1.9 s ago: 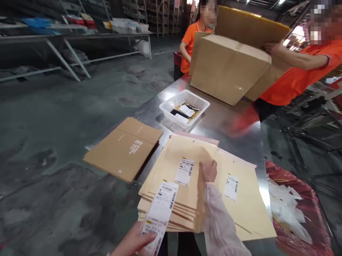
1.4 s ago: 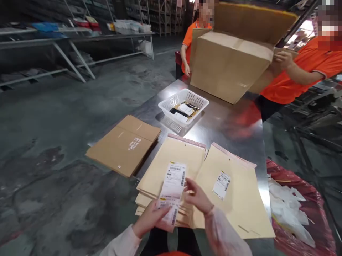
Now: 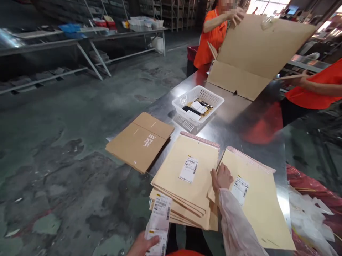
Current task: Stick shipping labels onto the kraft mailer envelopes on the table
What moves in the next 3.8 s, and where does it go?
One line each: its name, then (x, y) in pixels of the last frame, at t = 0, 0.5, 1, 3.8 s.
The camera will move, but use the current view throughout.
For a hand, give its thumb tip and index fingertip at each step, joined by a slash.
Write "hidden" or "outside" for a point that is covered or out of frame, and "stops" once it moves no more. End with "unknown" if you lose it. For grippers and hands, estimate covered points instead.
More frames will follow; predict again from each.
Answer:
strip of shipping labels: (158, 225) (174, 216) (190, 205) (180, 213)
kraft mailer envelope: (187, 171) (194, 172) (258, 199) hidden
kraft mailer envelope: hidden hidden (190, 172) (248, 197)
left hand: (159, 236)/(162, 236) (176, 228)/(179, 224) (192, 211)/(192, 214) (181, 205)/(183, 211)
right hand: (214, 169)/(221, 162) (216, 173)/(216, 175) unknown

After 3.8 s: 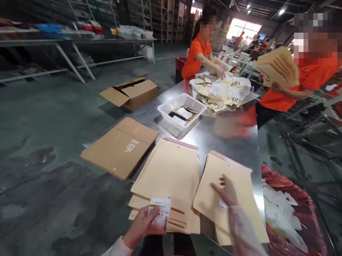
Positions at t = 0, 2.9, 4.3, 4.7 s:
strip of shipping labels: (159, 215) (165, 203) (144, 214) (159, 214)
kraft mailer envelope: hidden (168, 169) (170, 167) (229, 194)
left hand: (160, 206)/(163, 213) (165, 197)/(167, 195) (144, 223)/(150, 219) unknown
right hand: (209, 186)/(215, 177) (165, 202)/(164, 196) (193, 155)/(200, 154) (252, 182)/(263, 183)

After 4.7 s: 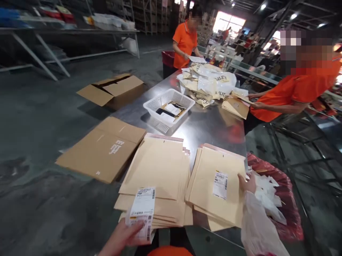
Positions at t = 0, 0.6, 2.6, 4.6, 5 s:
strip of shipping labels: (150, 211) (174, 208) (153, 205) hidden hidden
kraft mailer envelope: (154, 168) (154, 168) (214, 182) hidden hidden
right hand: (239, 170)/(248, 170) (187, 209)/(183, 204) (204, 177)/(212, 168) unknown

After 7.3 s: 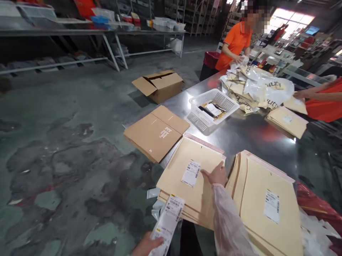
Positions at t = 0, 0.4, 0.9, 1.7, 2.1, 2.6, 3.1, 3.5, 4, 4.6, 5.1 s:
strip of shipping labels: (166, 225) (176, 212) (189, 204) (184, 212) (173, 226) (174, 215) (187, 205) (182, 213) (182, 215) (165, 234) (167, 194)
kraft mailer envelope: (191, 174) (206, 166) (261, 202) (261, 202) (261, 202) (261, 202) hidden hidden hidden hidden hidden
kraft mailer envelope: hidden hidden (192, 171) (192, 171) (192, 171) (193, 165) (227, 185) (261, 205) stops
left hand: (165, 235)/(167, 239) (175, 226)/(176, 227) (188, 207)/(190, 212) (185, 201)/(180, 207) (176, 231)/(177, 229) (178, 226)/(178, 224) (187, 221)/(186, 214) (185, 206)/(183, 203) (185, 204)/(179, 209) (163, 246)/(163, 245) (169, 204)/(168, 202)
right hand: (201, 169)/(217, 163) (230, 168)/(236, 169) unknown

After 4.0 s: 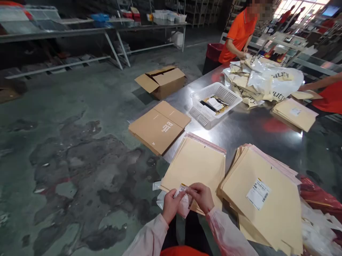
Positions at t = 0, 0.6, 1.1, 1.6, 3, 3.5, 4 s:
strip of shipping labels: (183, 201) (168, 219) (170, 184) (173, 194) (167, 215) (171, 203) hidden
kraft mailer envelope: (194, 170) (194, 170) (192, 166) hidden (255, 196) hidden hidden
kraft mailer envelope: hidden hidden hidden (193, 168) (193, 168) (228, 165) (256, 194)
left hand: (186, 192)/(182, 197) (167, 228)/(167, 228) (172, 192)/(171, 191) (175, 204)/(176, 203) (170, 215)/(171, 216) (172, 209)/(173, 209) unknown
right hand: (187, 187)/(187, 188) (202, 167)/(223, 161) (209, 158)/(221, 157) unknown

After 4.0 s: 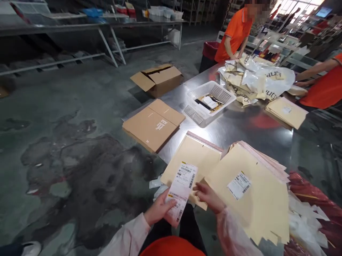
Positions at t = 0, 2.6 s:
kraft mailer envelope: (192, 165) (274, 202)
right hand: (199, 188)/(197, 187) (284, 210)/(300, 214)

